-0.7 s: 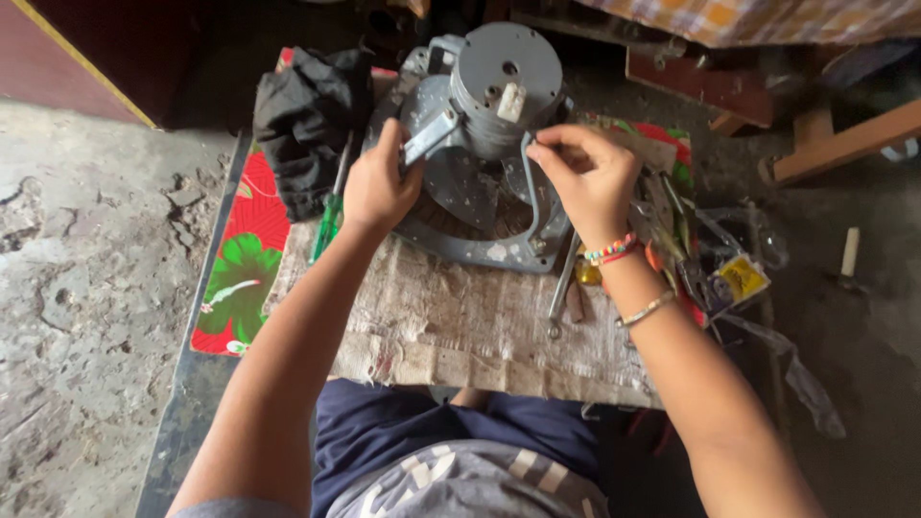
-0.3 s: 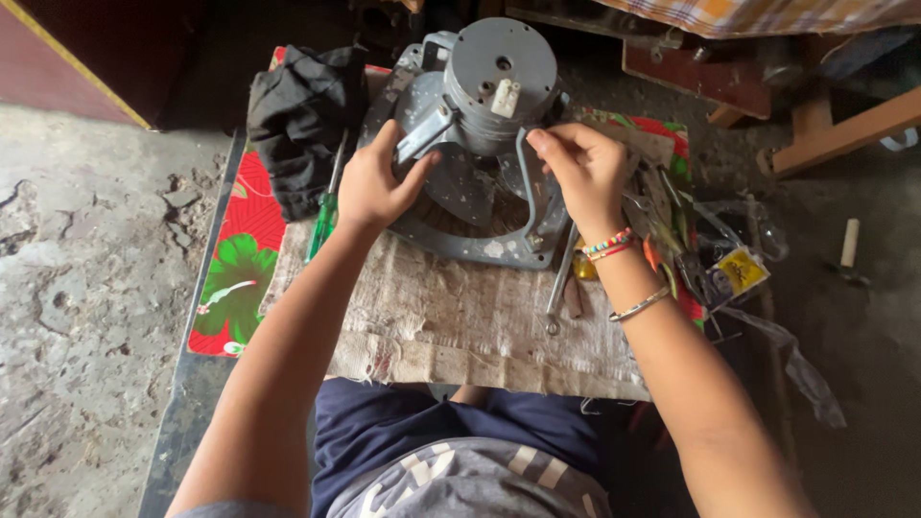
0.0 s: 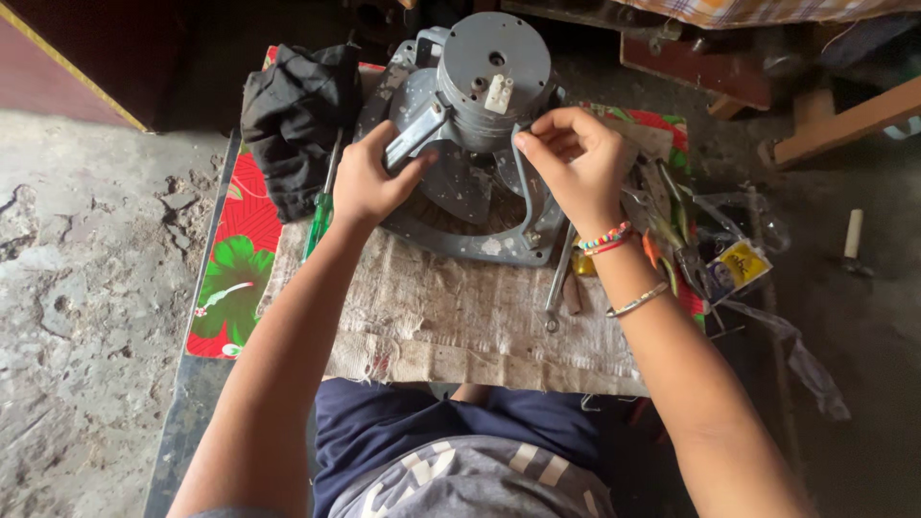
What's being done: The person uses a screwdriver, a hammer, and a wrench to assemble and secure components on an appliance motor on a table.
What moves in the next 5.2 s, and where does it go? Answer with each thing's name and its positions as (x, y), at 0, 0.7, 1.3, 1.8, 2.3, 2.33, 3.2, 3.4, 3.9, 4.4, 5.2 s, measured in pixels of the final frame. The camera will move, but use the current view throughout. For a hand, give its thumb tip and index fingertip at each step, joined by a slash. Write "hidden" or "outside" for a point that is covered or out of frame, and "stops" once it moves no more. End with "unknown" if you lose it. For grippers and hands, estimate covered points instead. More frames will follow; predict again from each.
right hand: (521, 136)/(535, 131) (525, 136)/(535, 131) (531, 128)/(535, 134) (525, 134)/(534, 136) (525, 137)/(538, 132) (526, 135)/(537, 132) (532, 130)/(538, 130) (525, 136)/(536, 131) (524, 137)/(539, 132) (518, 140)/(525, 150) (531, 136)/(536, 133)

